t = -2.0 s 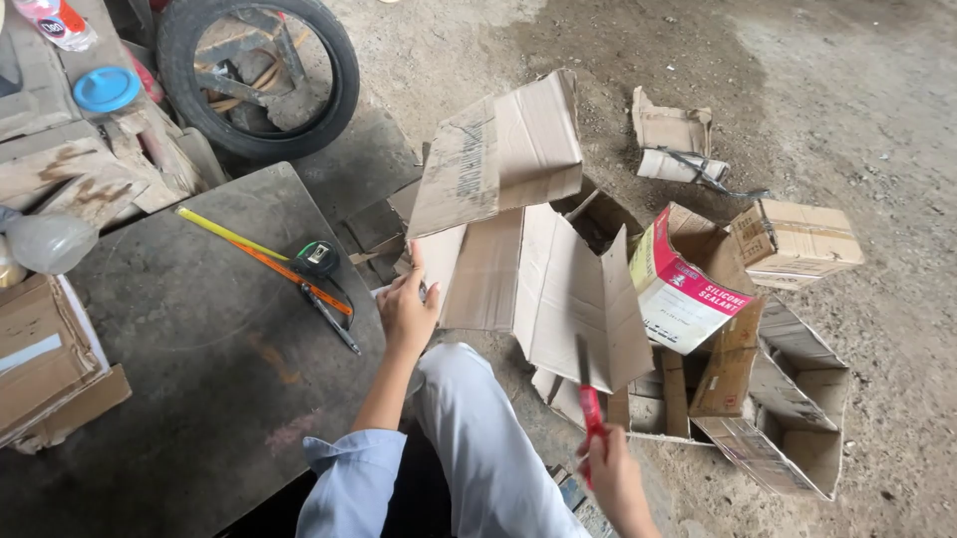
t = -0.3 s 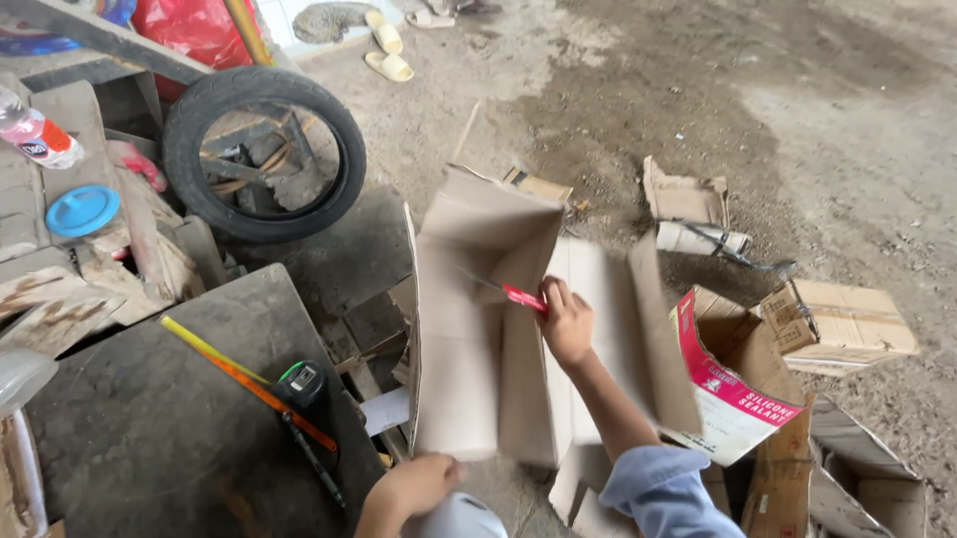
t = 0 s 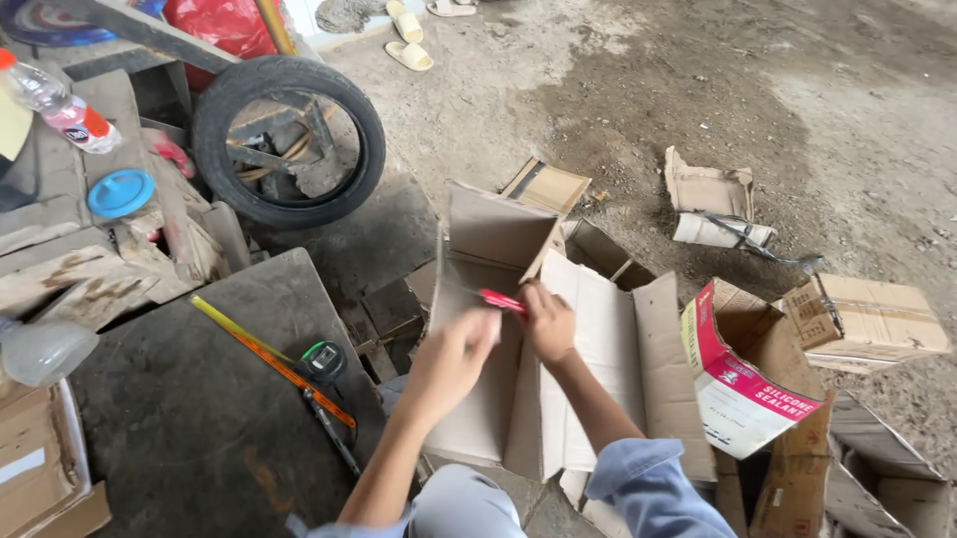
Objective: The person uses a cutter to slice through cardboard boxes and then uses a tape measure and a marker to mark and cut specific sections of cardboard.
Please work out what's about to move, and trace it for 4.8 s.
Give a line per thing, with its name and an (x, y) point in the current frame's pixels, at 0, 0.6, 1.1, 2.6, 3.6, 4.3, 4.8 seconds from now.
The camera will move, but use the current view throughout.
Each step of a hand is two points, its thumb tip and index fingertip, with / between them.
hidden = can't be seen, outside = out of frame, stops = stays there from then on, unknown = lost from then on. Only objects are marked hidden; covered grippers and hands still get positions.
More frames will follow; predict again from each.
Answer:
red-handled knife: (496, 299) (524, 383) (556, 332) (567, 317) (613, 296) (658, 333) (623, 391)
large opened cardboard box: (523, 344) (547, 333) (525, 351) (507, 367) (515, 309) (513, 319) (519, 320)
left hand: (499, 330)/(499, 324) (534, 261)/(524, 271) (505, 357)/(503, 355) (499, 379)/(499, 379) (441, 348)/(443, 324) (418, 348)/(420, 316) (422, 352)/(411, 316)
right hand: (510, 303)/(522, 295) (543, 401)/(545, 393) (554, 360)/(565, 334) (572, 334)/(574, 327) (605, 314)/(614, 303) (651, 356)/(660, 343) (622, 415)/(618, 420)

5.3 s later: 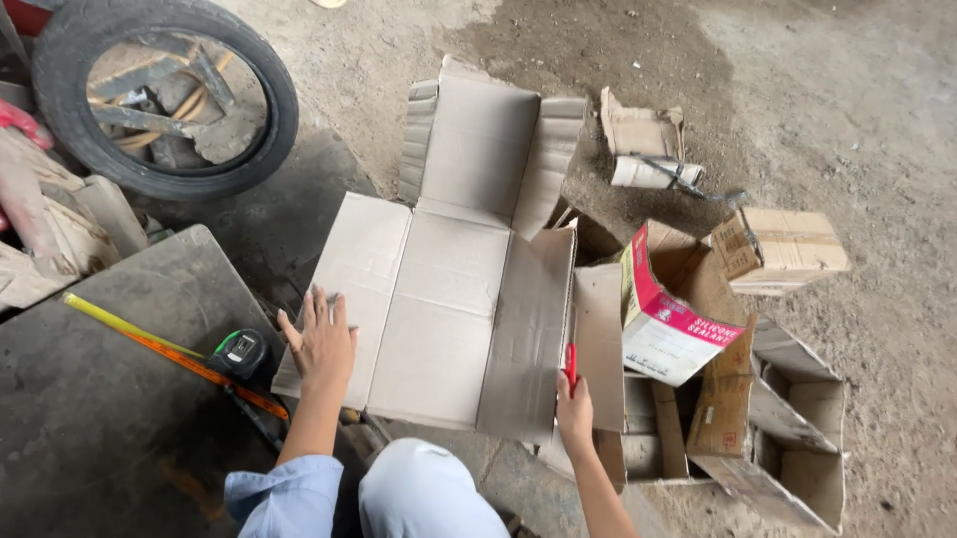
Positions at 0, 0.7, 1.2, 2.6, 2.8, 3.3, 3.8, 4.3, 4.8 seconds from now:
red-handled knife: (571, 356) (524, 335) (514, 407) (778, 221) (802, 160) (586, 220) (523, 372) (504, 361) (493, 355)
large opened cardboard box: (456, 284) (445, 266) (453, 268) (518, 250) (534, 246) (458, 304) (453, 327) (445, 330) (435, 321)
left hand: (353, 325)/(338, 292) (504, 418)/(481, 390) (491, 389)/(474, 401) (516, 216)/(525, 223) (489, 185)/(482, 182) (486, 280)/(479, 262) (497, 276)/(501, 263) (482, 266)/(483, 253) (472, 262)/(478, 254)
right hand: (567, 369)/(563, 381) (514, 367)/(522, 373) (480, 437)/(498, 431) (766, 262)/(798, 280) (793, 216)/(825, 231) (591, 266)/(607, 246) (523, 414)/(534, 371) (501, 401)/(509, 360) (497, 408)/(502, 357)

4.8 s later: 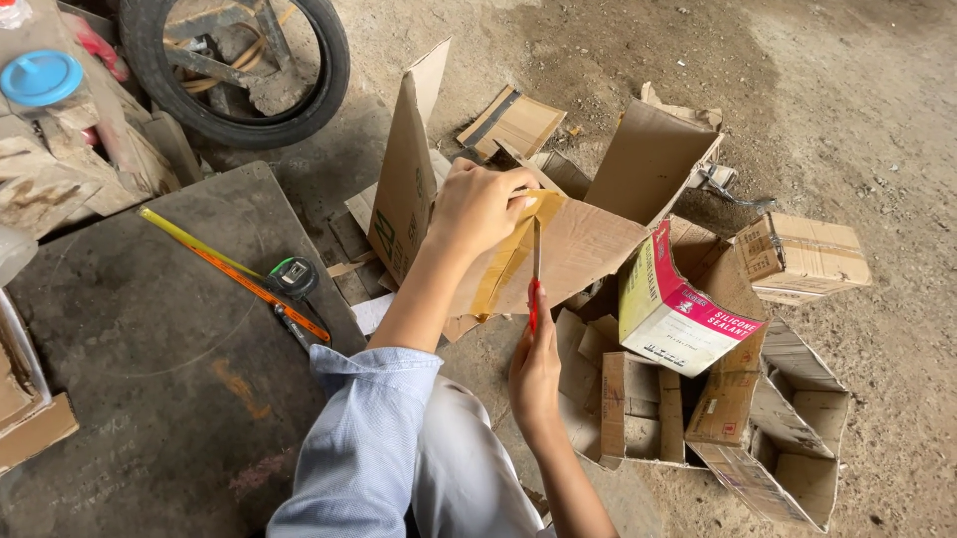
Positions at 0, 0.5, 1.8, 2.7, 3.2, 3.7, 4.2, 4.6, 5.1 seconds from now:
red-handled knife: (535, 288) (524, 295) (511, 297) (542, 252) (544, 237) (544, 250) (503, 321) (497, 319) (486, 336)
large opened cardboard box: (486, 254) (482, 260) (486, 263) (480, 260) (482, 261) (482, 263) (424, 220) (416, 213) (399, 205)
left hand: (526, 204)/(532, 197) (525, 205)/(531, 199) (525, 213)/(533, 202) (518, 203)/(521, 192) (518, 204)/(523, 195) (525, 206)/(526, 200) (509, 195)/(517, 183) (505, 192)/(510, 184) (495, 191)/(496, 186)
right hand: (533, 337)/(544, 289) (521, 336)/(531, 286) (499, 332)/(519, 298) (534, 298)/(550, 264) (540, 286)/(549, 250) (541, 290)/(543, 254) (503, 353)/(503, 326) (491, 349)/(496, 321) (483, 370)/(487, 343)

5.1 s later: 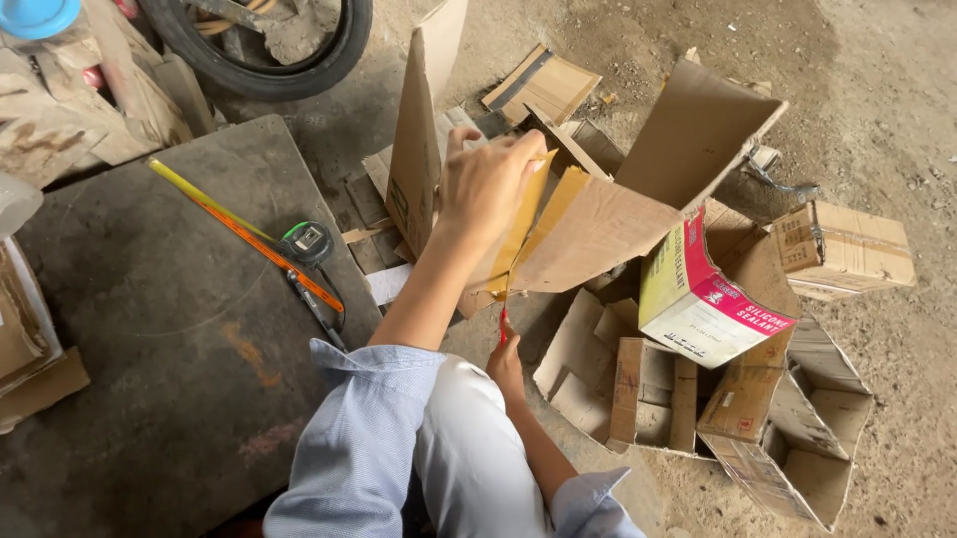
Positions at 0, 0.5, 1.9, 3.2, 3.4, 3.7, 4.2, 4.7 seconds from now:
red-handled knife: (504, 318) (509, 340) (759, 203) hidden hidden (391, 448) (400, 527) (442, 340)
large opened cardboard box: (426, 179) (424, 160) (485, 173) (495, 187) stops
cardboard panel with green MULIA print: hidden (687, 345) (687, 345) hidden hidden (172, 354) (226, 425) (251, 402)
left hand: (531, 168)/(532, 162) (524, 178)/(530, 170) (374, 328)/(352, 283) outside outside outside outside (111, 524)/(107, 506)
right hand: (498, 353)/(504, 325) (506, 371)/(514, 351) (688, 228)/(717, 221) unknown

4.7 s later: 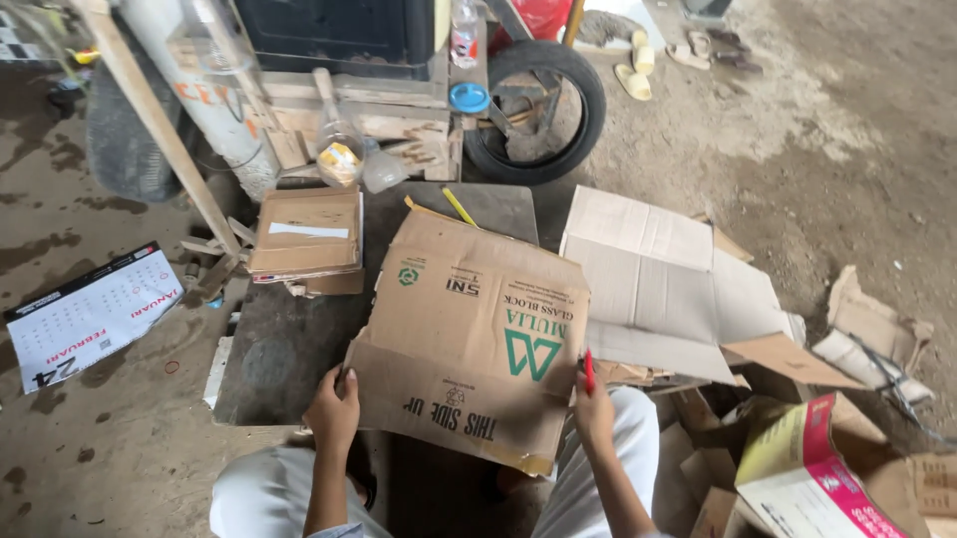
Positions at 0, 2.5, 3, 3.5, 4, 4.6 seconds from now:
red-handled knife: (588, 369) (504, 252) (497, 216) (566, 324) (607, 392) (537, 466)
cardboard panel with green MULIA print: (471, 336) hidden hidden (442, 359) (487, 340) (485, 357)
black and green tape measure: hidden (513, 235) (499, 204) (497, 196) stops
right hand: (581, 373)/(582, 364) (507, 269)/(516, 252) (495, 225)/(507, 218) (559, 319)/(557, 307) (571, 398)/(572, 410) (517, 449)/(518, 455)

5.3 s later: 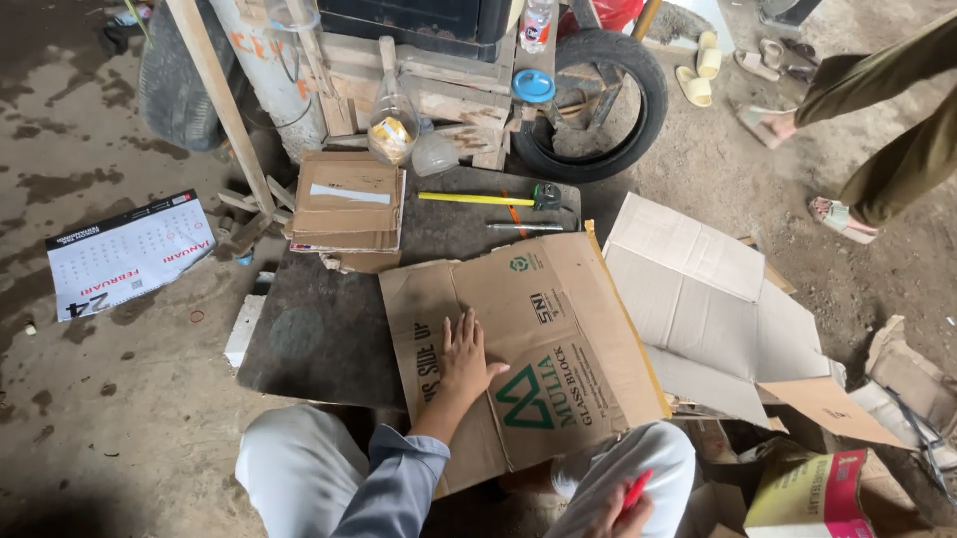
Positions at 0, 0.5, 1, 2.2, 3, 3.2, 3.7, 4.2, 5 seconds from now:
red-handled knife: (636, 490) (566, 352) (546, 340) (553, 349) (529, 334) stops
black and green tape measure: (547, 196) (547, 196) (547, 196) (547, 196) (547, 196) (545, 189) (547, 241) (497, 339) (440, 385)
left hand: (509, 360)/(477, 316) (509, 364)/(479, 321) (510, 362)/(481, 316) (512, 361)/(480, 322) (519, 360)/(486, 316) (521, 363)/(482, 310) (516, 353)/(482, 313) (475, 349)/(467, 328) (394, 304)/(390, 270)
right hand: (620, 476)/(624, 471) (567, 371)/(573, 348) (552, 349)/(554, 342) (567, 375)/(572, 363) (544, 216)/(539, 184) (554, 200)/(533, 173) (547, 238)/(541, 224) (510, 360)/(490, 325) (447, 409)/(422, 379)

